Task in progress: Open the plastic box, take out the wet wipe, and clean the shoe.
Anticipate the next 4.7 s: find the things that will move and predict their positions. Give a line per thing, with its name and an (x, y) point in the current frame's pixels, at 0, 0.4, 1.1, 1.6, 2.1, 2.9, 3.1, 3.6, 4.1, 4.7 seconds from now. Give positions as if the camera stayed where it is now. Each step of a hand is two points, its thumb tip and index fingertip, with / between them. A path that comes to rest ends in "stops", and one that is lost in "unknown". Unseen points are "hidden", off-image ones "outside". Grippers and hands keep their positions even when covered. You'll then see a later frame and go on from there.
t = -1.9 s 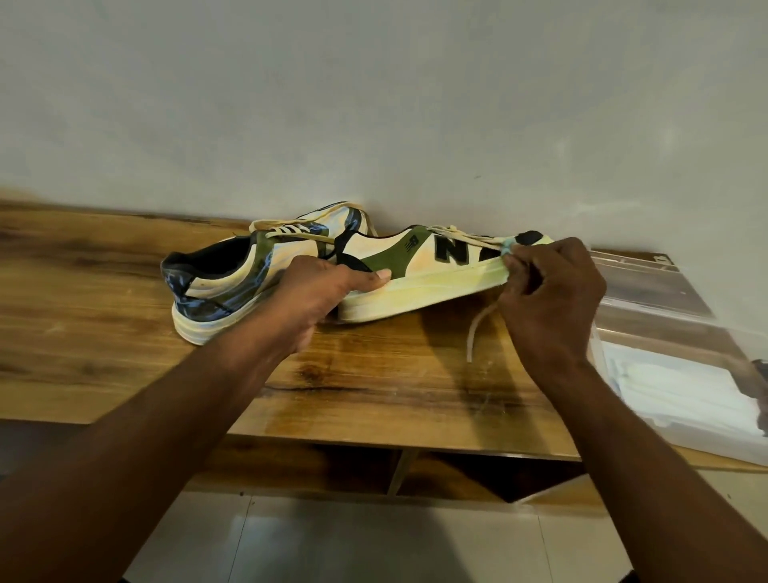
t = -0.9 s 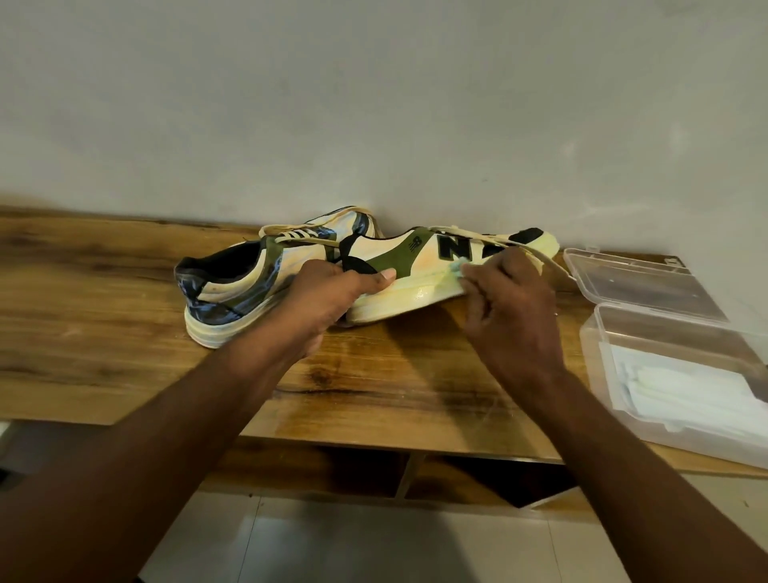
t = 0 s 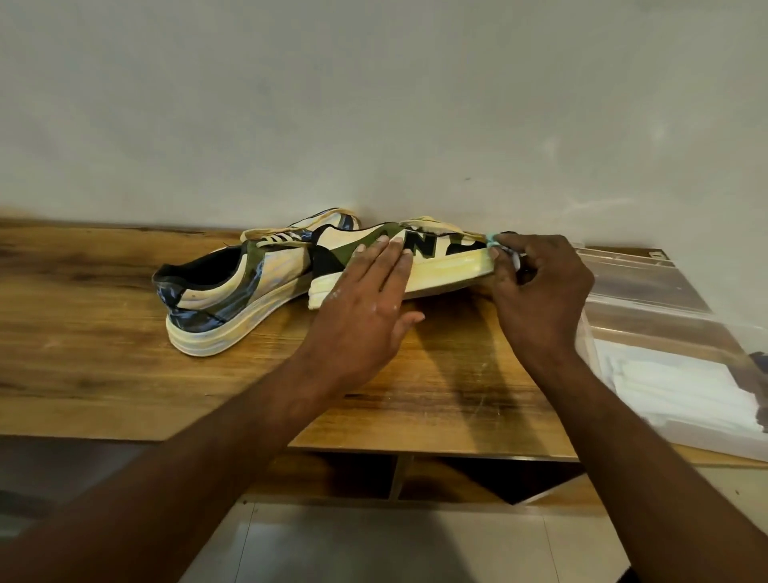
green, cream and black sneaker: (414, 261) (421, 260) (411, 278) stops
crumpled light blue wet wipe: (496, 245) (491, 247) (508, 270) (509, 262) (524, 259) (435, 277) (475, 262) (489, 261) (467, 266) (510, 261)
left hand: (414, 307)/(402, 249) (402, 294)/(420, 235) (381, 313)/(401, 253) (378, 319)/(407, 261) (380, 316)/(409, 256) (384, 307)/(408, 251) stops
right hand: (501, 248)/(504, 231) (496, 256)/(499, 234) (516, 282)/(515, 263) (517, 272)/(513, 257) (527, 268)/(521, 264) (441, 299)/(439, 277) (480, 284)/(480, 264) (497, 280)/(494, 260) (478, 286)/(474, 269) (516, 275)/(514, 264)

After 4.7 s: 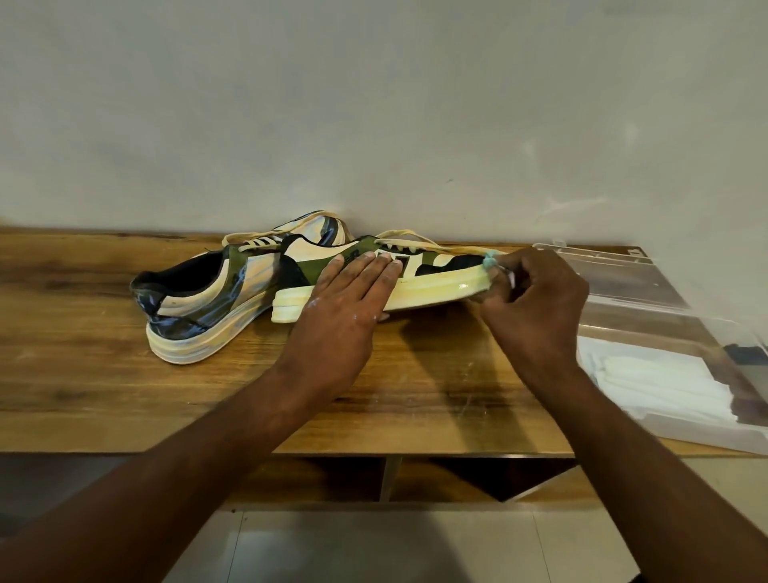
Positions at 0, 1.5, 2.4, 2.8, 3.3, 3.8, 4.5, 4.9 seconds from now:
green, cream and black sneaker: (394, 276) (424, 271) (414, 288) (417, 290) (418, 283) (459, 267) (421, 254) (422, 256)
crumpled light blue wet wipe: (492, 262) (545, 299) (507, 329) (531, 336) (553, 321) (551, 314) (474, 292) (496, 276)
left hand: (370, 312)/(392, 256) (380, 298)/(416, 256) (457, 351)/(483, 298) (465, 348)/(497, 289) (485, 343)/(503, 280) (478, 339)/(513, 296) (446, 327)/(454, 271) (436, 330)/(445, 272)
right hand: (498, 276)/(496, 265) (543, 306)/(548, 294) (506, 331)/(502, 321) (528, 341)/(530, 323) (550, 327)/(552, 313) (547, 323)/(553, 307) (477, 313)/(482, 288) (504, 295)/(506, 265)

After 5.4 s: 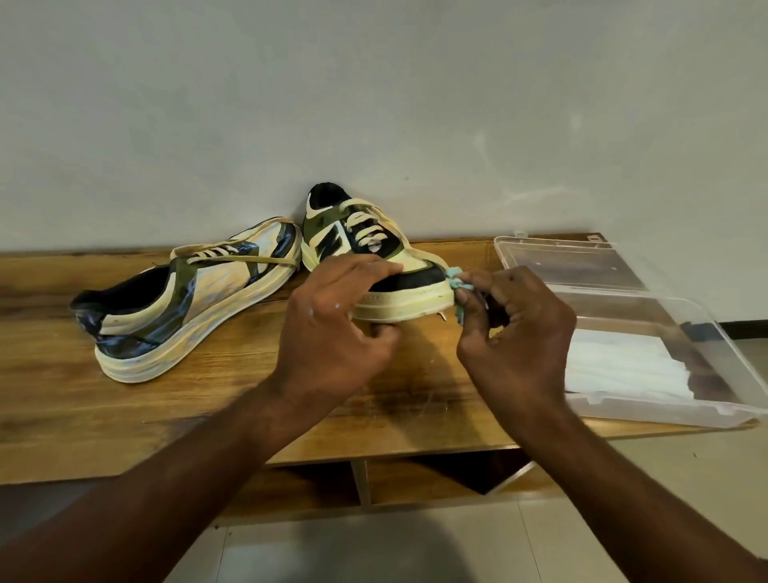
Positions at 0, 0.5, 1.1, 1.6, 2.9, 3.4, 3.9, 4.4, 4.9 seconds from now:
green, cream and black sneaker: (372, 252) (370, 250) (359, 252) (380, 253) (372, 267) (369, 265) (361, 262) (354, 268) (352, 268)
crumpled light blue wet wipe: (457, 281) (455, 281) (437, 286) (415, 275) (383, 291) (392, 287) (361, 294) (372, 296) (380, 288)
left hand: (389, 320)/(391, 263) (384, 318)/(386, 263) (372, 316)/(368, 261) (356, 326)/(351, 266) (347, 359)/(343, 294) (347, 353)/(339, 289) (338, 348)/(325, 290) (325, 358)/(306, 300) (326, 361)/(306, 303)
right hand: (463, 295)/(464, 267) (459, 292)/(465, 268) (442, 292)/(443, 276) (425, 287)/(428, 273) (392, 307)/(383, 276) (396, 308)/(387, 279) (367, 316)/(366, 291) (376, 315)/(375, 289) (382, 305)/(381, 278)

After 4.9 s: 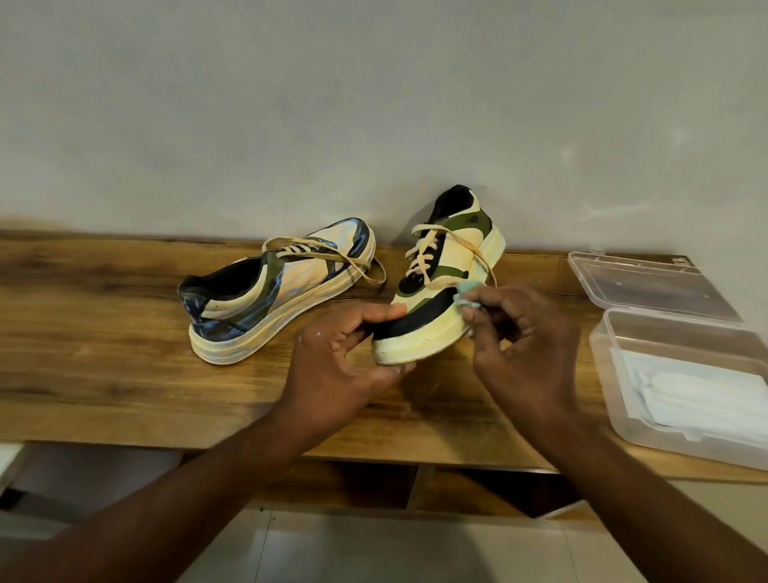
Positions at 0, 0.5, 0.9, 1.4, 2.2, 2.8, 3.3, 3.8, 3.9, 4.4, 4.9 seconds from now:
green, cream and black sneaker: (440, 274) (440, 276) (440, 275) (439, 272) (440, 280) (454, 275) stops
crumpled light blue wet wipe: (467, 296) (471, 302) (479, 291) (469, 290) (419, 308) (422, 298) (408, 310) (430, 300) (413, 313) (417, 304) (449, 290)
left hand: (407, 363)/(392, 305) (400, 363)/(393, 306) (399, 363)/(392, 305) (392, 356)/(384, 299) (369, 361)/(358, 310) (408, 344)/(394, 278) (410, 339)/(397, 283) (410, 334)/(397, 281) (411, 337)/(399, 284) (410, 335)/(397, 282) (410, 331)/(398, 279)
right hand: (467, 313)/(469, 286) (472, 311)/(475, 283) (478, 306)/(480, 278) (471, 309)/(473, 284) (424, 333)/(422, 306) (431, 321)/(430, 288) (418, 327)/(415, 302) (438, 322)/(436, 305) (419, 334)/(416, 317) (426, 320)/(425, 307) (455, 304)/(451, 295)

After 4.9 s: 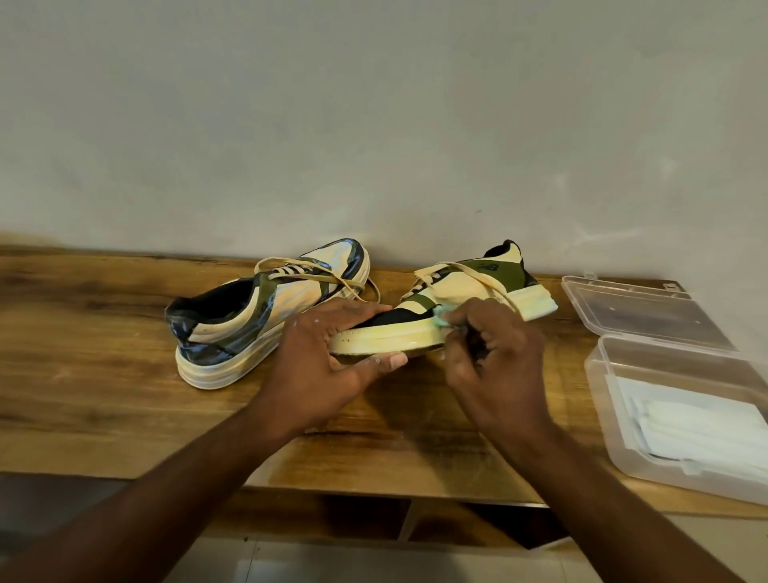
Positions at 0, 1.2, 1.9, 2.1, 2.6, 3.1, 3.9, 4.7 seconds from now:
crumpled light blue wet wipe: (444, 316) (432, 315) (423, 318) (494, 294) (509, 289) (514, 290) (452, 306) (529, 287)
right hand: (449, 331)/(445, 322) (437, 329)/(439, 313) (431, 334)/(430, 313) (501, 304)/(505, 284) (518, 301)/(519, 283) (517, 303)/(513, 290) (455, 329)/(451, 315) (534, 303)/(533, 292)

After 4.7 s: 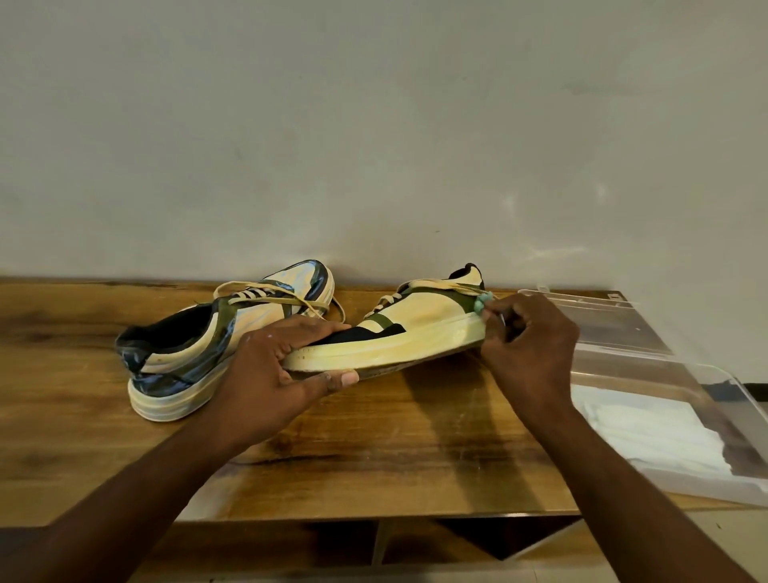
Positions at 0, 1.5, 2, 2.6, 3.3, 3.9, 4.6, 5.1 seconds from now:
green, cream and black sneaker: (403, 326) (405, 319) (399, 319) (398, 320) (415, 332) (415, 340) (417, 345) (423, 350)
crumpled light blue wet wipe: (484, 303) (495, 321) (501, 322) (505, 325) (517, 343) (501, 373) (488, 400) (482, 411)
left hand: (350, 379)/(349, 323) (404, 350)/(399, 296) (392, 345)/(394, 289) (393, 344)/(396, 293) (396, 360)/(409, 309) (364, 355)/(397, 301) (461, 413)/(390, 339) (466, 411)/(401, 309)
right hand: (489, 318)/(487, 307) (501, 339)/(499, 317) (502, 333)/(503, 320) (507, 335)/(506, 322) (526, 356)/(523, 347) (510, 382)/(508, 380) (486, 412)/(490, 410) (479, 420)/(482, 407)

